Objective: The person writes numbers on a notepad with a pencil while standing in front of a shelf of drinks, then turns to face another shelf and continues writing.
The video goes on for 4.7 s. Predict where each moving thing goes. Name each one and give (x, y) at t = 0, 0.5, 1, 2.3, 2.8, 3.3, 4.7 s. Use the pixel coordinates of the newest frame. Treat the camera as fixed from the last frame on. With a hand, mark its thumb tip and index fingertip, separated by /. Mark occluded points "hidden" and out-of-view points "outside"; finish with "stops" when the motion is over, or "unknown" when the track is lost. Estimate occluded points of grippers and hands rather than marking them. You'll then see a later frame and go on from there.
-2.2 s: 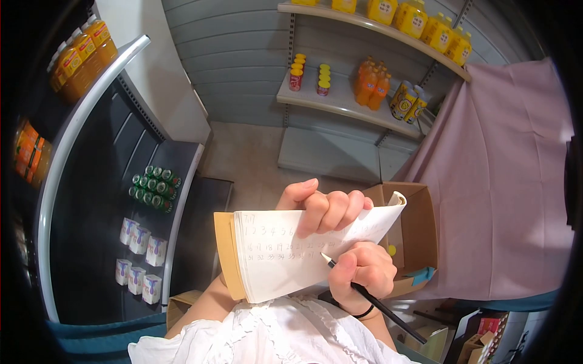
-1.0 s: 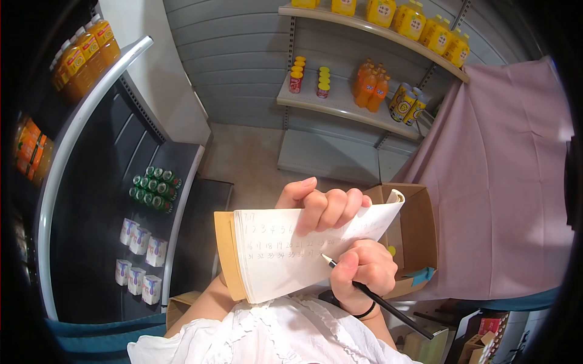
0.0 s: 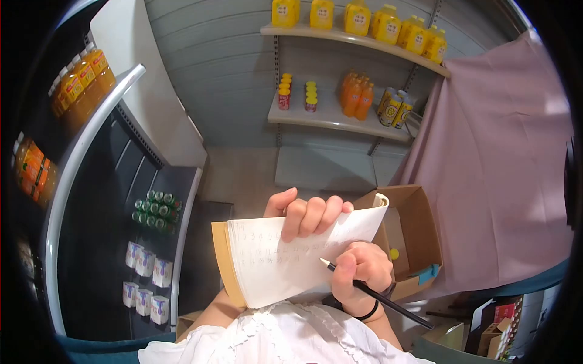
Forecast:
left hand: (295, 190)/(285, 236) (301, 189)/(292, 230) (294, 189)/(286, 233) (285, 188)/(276, 231) (290, 188)/(281, 227) (286, 191)/(278, 228) (284, 192)/(277, 220)
right hand: (340, 252)/(352, 270) (337, 251)/(351, 267) (335, 249)/(347, 268) (339, 242)/(353, 261) (344, 243)/(356, 264) (331, 247)/(346, 270) (339, 239)/(350, 259)

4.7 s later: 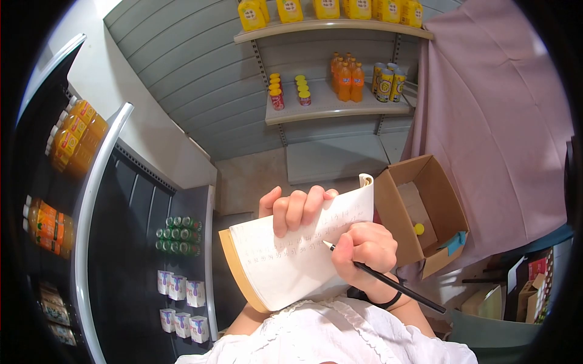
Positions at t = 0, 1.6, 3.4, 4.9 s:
black pencil: (384, 278) (389, 280) (394, 272) (396, 266)
right hand: (342, 233)/(357, 253) (343, 240)/(360, 262) (350, 235)/(367, 254) (354, 229)/(371, 249)

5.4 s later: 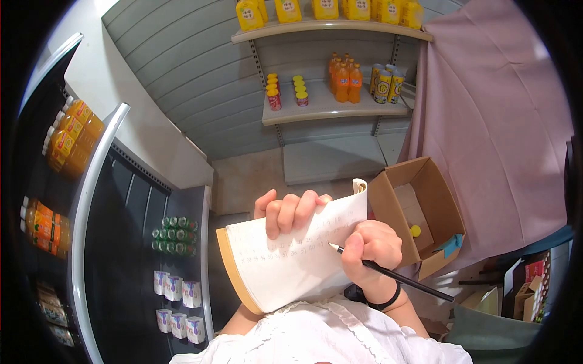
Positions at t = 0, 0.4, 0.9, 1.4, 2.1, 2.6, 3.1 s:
black pencil: (391, 272) (389, 265) (396, 258) (393, 264) (392, 266) (393, 264) (397, 251)
right hand: (347, 232)/(363, 253) (344, 225)/(360, 247) (356, 221)/(371, 240) (350, 226)/(368, 247) (350, 226)/(367, 248) (352, 223)/(370, 244) (356, 218)/(368, 237)

